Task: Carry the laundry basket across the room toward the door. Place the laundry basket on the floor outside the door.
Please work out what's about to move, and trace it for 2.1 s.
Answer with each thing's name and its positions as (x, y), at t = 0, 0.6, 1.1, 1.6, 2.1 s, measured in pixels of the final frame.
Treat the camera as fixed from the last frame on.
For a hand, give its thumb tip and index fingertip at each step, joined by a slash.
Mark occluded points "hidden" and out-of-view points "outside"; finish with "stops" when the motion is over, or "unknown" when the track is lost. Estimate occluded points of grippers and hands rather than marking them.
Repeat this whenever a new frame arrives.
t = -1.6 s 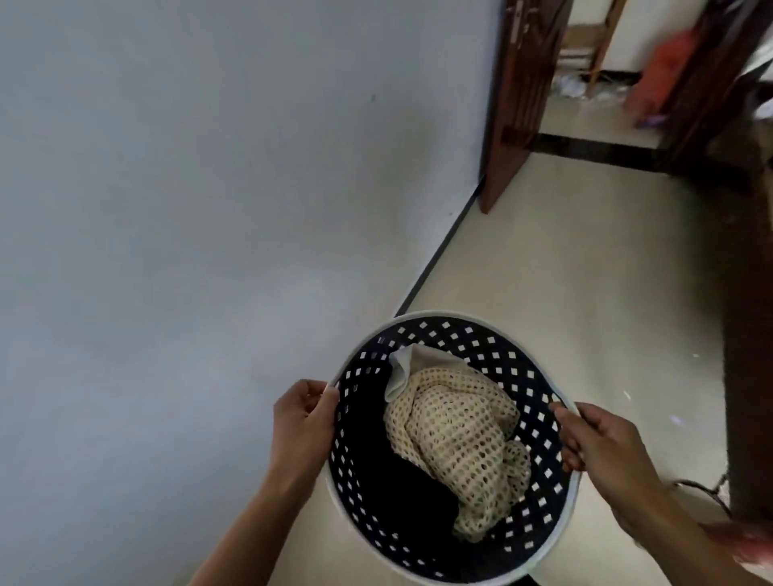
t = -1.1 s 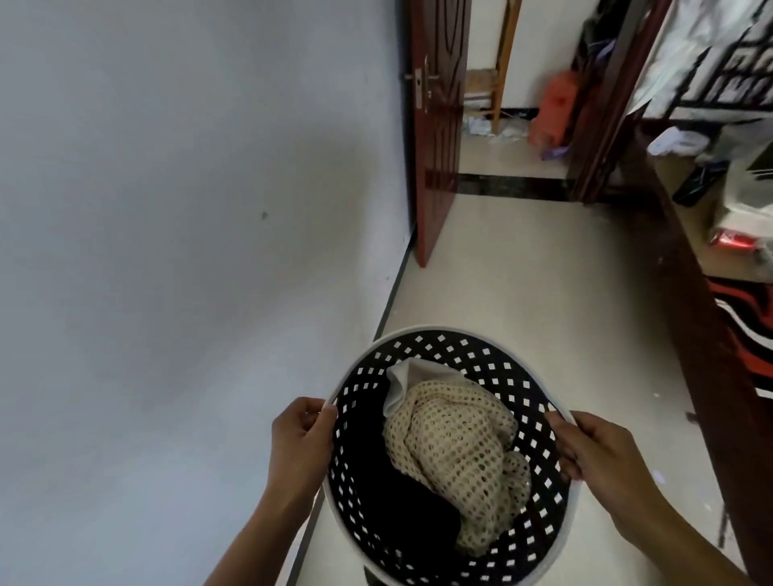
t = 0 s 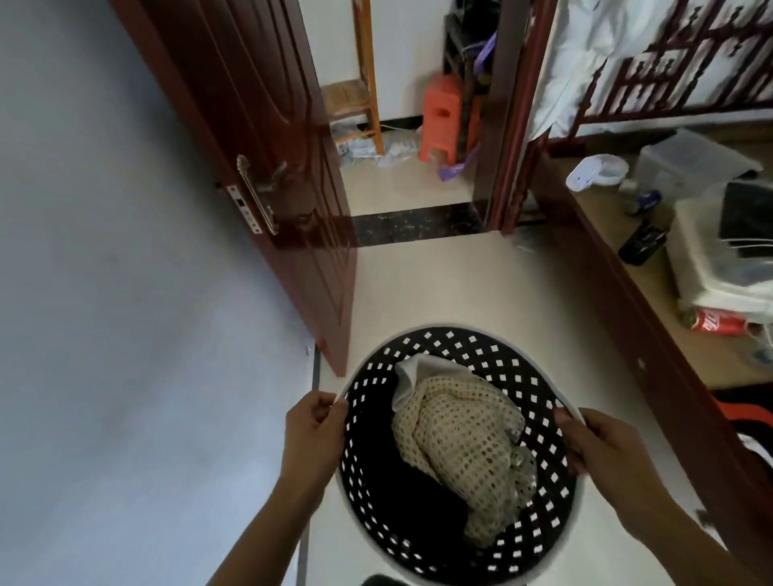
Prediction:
dark perforated laundry basket with clothes: (459, 457) (413, 232) (402, 173) (389, 200) (386, 243)
left hand: (344, 402)/(351, 413) (344, 221)/(348, 227) (351, 177)/(353, 174) (353, 203)/(354, 208) (361, 246)/(356, 247)
right hand: (558, 413)/(562, 444) (464, 204)/(460, 214) (436, 159)/(434, 161) (415, 190)/(415, 193) (409, 239)/(413, 242)

